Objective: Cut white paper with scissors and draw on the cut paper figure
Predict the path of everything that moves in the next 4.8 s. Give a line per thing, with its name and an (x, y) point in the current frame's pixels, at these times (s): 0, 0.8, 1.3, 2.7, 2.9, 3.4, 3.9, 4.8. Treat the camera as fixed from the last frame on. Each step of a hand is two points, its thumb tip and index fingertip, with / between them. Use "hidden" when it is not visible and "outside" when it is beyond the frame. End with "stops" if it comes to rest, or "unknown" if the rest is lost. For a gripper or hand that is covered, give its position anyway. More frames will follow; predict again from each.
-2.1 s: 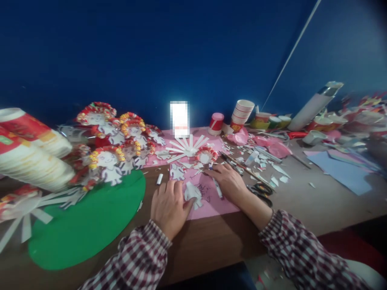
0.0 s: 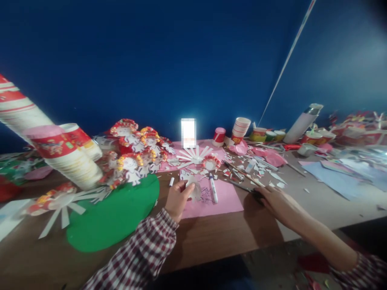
white paper figure cutout: (193, 191) (188, 186) (187, 186) (187, 188) (187, 187) (187, 187) hidden hidden
black-handled scissors: (254, 193) (203, 182) (203, 189) (202, 190) stops
left hand: (195, 183)/(195, 184) (189, 179)/(189, 183) stops
right hand: (263, 196)/(255, 191) (201, 187)/(196, 177) (200, 195)/(195, 190) (199, 197)/(194, 193) stops

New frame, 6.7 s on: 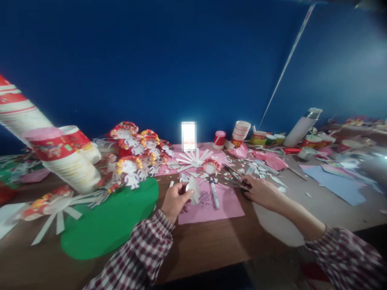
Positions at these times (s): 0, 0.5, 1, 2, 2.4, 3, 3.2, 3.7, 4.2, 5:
white paper figure cutout: (193, 191) (198, 198) (200, 201) (199, 197) (200, 198) (191, 197) (203, 202) (198, 198) stops
white marker with purple tip: (214, 193) (214, 193) (214, 193) (215, 178) (214, 181) (218, 176) (218, 175) (218, 175) (219, 175) (213, 180)
left hand: (194, 189)/(191, 185) (198, 197)/(196, 185) (204, 204)/(202, 204) (201, 208)/(204, 204) (201, 208)/(204, 203) (188, 197)/(193, 193) (201, 209)/(207, 205) (207, 216)/(201, 197) (205, 209)/(200, 201) (200, 203)/(201, 198)
right hand: (246, 192)/(242, 182) (249, 195)/(242, 187) (222, 193)/(216, 192) (209, 181)/(209, 183) (207, 183)/(206, 185) (210, 176)/(211, 186) (210, 175)/(211, 185) (210, 175)/(211, 185) (210, 176)/(210, 185) (205, 182)/(204, 184)

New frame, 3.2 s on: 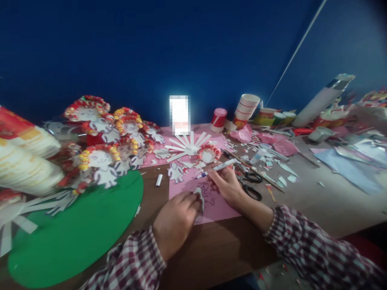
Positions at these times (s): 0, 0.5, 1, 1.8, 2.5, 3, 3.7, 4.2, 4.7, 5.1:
white paper figure cutout: (199, 201) (193, 196) stops
white marker with purple tip: (218, 168) (219, 167) (219, 168) (211, 174) stops
left hand: (197, 211)/(204, 204) (204, 220)/(196, 195) (201, 211)/(195, 199) (195, 204)/(197, 196) stops
right hand: (208, 168)/(209, 180) (208, 168)/(209, 180) (208, 170)/(208, 179) (201, 177)/(200, 179) (201, 178)/(199, 179) (201, 179)/(199, 180) (201, 179)/(199, 180) (201, 178)/(200, 180) (201, 179)/(200, 181) (202, 180)/(203, 185)

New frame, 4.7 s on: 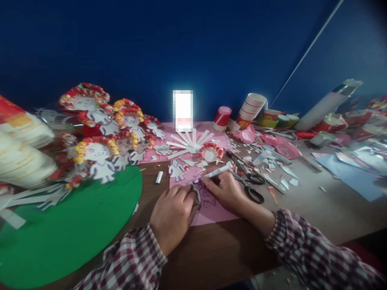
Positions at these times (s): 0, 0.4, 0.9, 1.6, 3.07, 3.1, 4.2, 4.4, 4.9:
white marker with purple tip: (214, 173) (215, 173) (216, 173) (216, 173) (217, 172) (218, 171) (222, 182) (229, 179) (226, 181)
right hand: (204, 178)/(203, 180) (205, 179)/(206, 184) (205, 179)/(208, 185) (206, 179)/(206, 183) (208, 178)/(209, 181) (209, 177)/(209, 179) (210, 187)/(211, 189) (215, 182)/(214, 181) (211, 184)/(211, 186)

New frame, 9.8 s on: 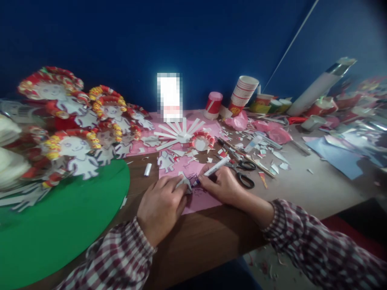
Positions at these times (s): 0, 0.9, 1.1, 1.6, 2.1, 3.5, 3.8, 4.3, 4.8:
left hand: (185, 195)/(188, 187) (185, 195)/(189, 186) (185, 196)/(189, 188) (188, 200)/(190, 195) (187, 200)/(189, 198) stops

